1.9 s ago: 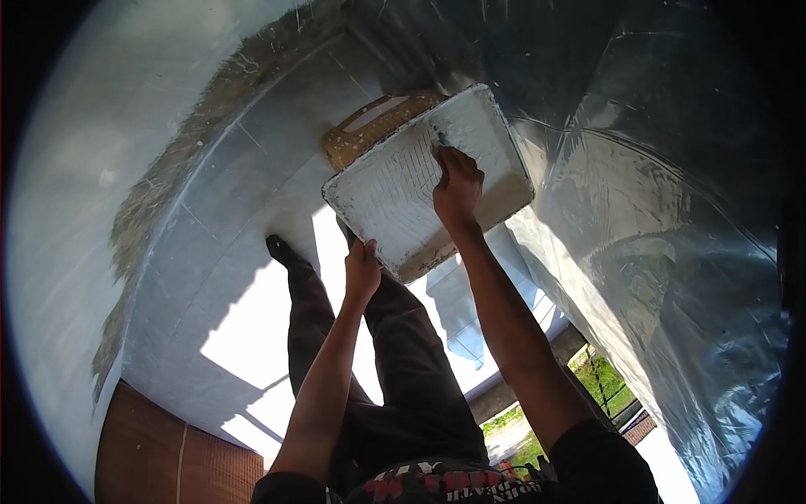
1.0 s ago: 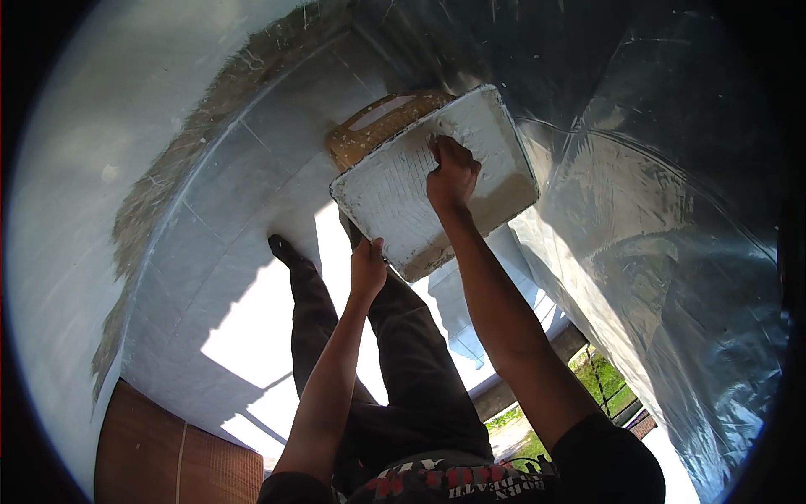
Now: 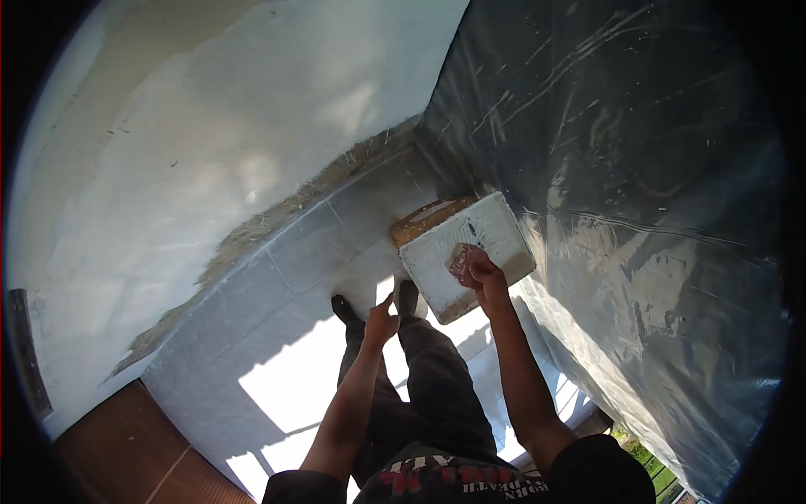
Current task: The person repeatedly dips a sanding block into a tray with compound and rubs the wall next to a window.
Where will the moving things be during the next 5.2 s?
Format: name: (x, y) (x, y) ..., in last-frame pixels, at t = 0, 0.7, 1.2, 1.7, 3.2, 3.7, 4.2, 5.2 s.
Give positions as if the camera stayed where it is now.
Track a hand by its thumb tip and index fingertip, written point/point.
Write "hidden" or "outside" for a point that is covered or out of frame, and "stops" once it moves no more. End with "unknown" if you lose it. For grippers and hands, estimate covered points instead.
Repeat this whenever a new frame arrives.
reddish sanding block coated with compound: (467, 265) (160, 251) hidden hidden hidden hidden hidden hidden
left hand: (394, 314)/(392, 292) (137, 305)/(118, 294) unknown
right hand: (469, 265)/(465, 249) (160, 260)/(155, 231) unknown

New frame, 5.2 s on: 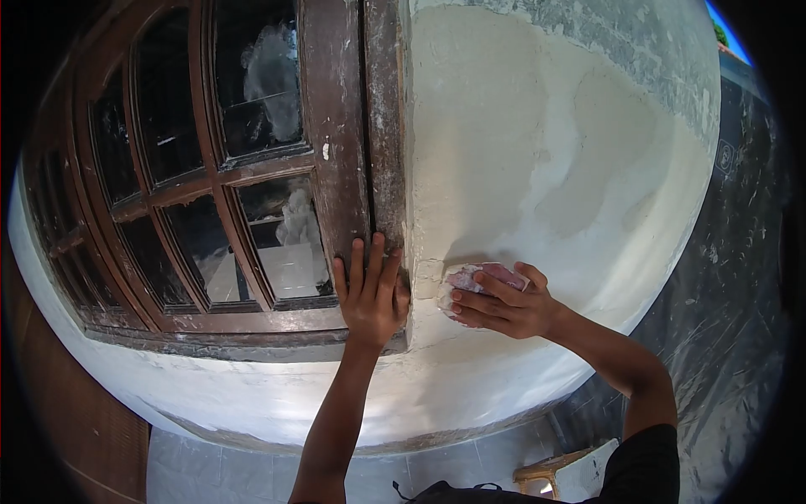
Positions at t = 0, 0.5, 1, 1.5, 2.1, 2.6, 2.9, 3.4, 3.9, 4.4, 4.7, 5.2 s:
reddish sanding block coated with compound: (480, 291) (488, 294) (496, 293) (503, 305) (447, 336) (438, 352) (446, 308) (438, 293) (444, 288) (498, 394) (555, 414) (603, 464)
left hand: (398, 278)/(394, 252) (396, 276)/(394, 249) (398, 278)/(393, 251) (398, 277)/(394, 250) (385, 288)/(396, 254) unknown
right hand: (467, 310)/(455, 302) (474, 313)/(464, 304) (478, 317)/(473, 308) (492, 320)/(480, 312) (439, 350)/(428, 326) (430, 370)/(419, 346) (436, 325)/(419, 299) (429, 313)/(413, 286) (437, 315)/(419, 288) (499, 401)/(501, 389) (562, 416)/(563, 406) (609, 460)/(607, 457)

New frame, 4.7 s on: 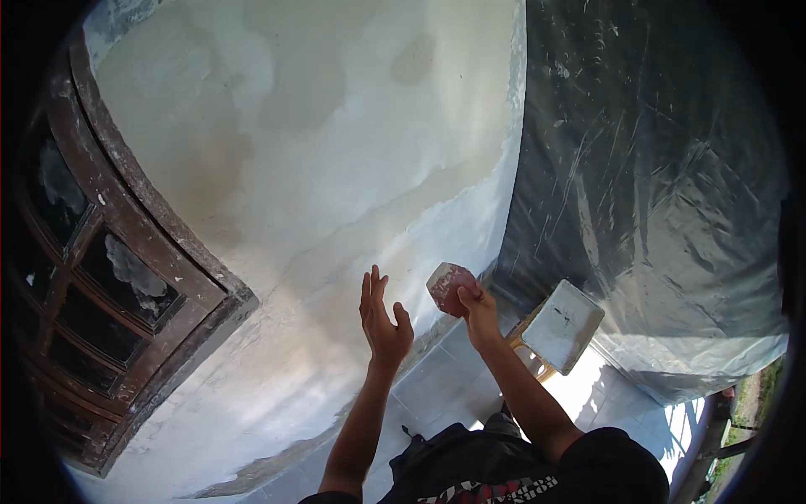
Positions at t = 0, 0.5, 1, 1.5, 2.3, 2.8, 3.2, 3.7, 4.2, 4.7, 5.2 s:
reddish sanding block coated with compound: (451, 289) (556, 311) (567, 311) (559, 312) (551, 333) (559, 333) (557, 324) (565, 318) (512, 275) (359, 271) (230, 228)
left hand: (396, 303)/(386, 277) (521, 307)/(511, 284) (537, 331)/(529, 316) (538, 337)/(527, 320) (537, 339)/(526, 320) (537, 339)/(526, 320) (537, 339)/(526, 323) (534, 319)/(521, 298) (485, 293)/(463, 268) (274, 305)/(239, 287) (208, 265)/(184, 237)
right hand: (458, 288)/(456, 277) (560, 305)/(556, 302) (569, 313)/(566, 309) (563, 318)/(557, 312) (554, 339)/(549, 331) (562, 337)/(558, 331) (559, 328)/(557, 322) (565, 319)/(562, 316) (517, 273)/(506, 267) (364, 278)/(353, 264) (246, 247)/(208, 225)

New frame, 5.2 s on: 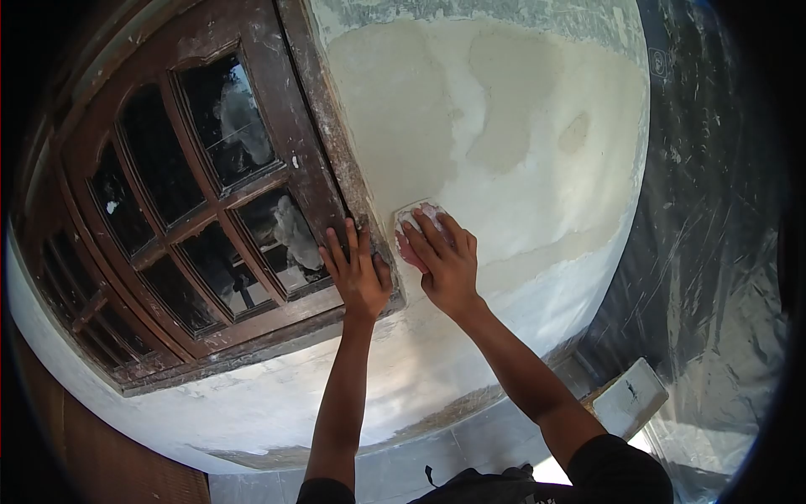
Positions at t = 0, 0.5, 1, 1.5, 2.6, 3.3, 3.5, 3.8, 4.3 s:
reddish sanding block coated with compound: (422, 233) (431, 270) (439, 281) (440, 295) (438, 297) (448, 272) (436, 224) (454, 300) (454, 299)
right hand: (427, 254)/(407, 224) (435, 289)/(417, 263) (443, 294)/(425, 274) (441, 307)/(423, 288) (440, 308)/(422, 289) (447, 290)/(430, 273) (439, 244)/(420, 222) (455, 316)/(439, 301) (458, 316)/(439, 298)

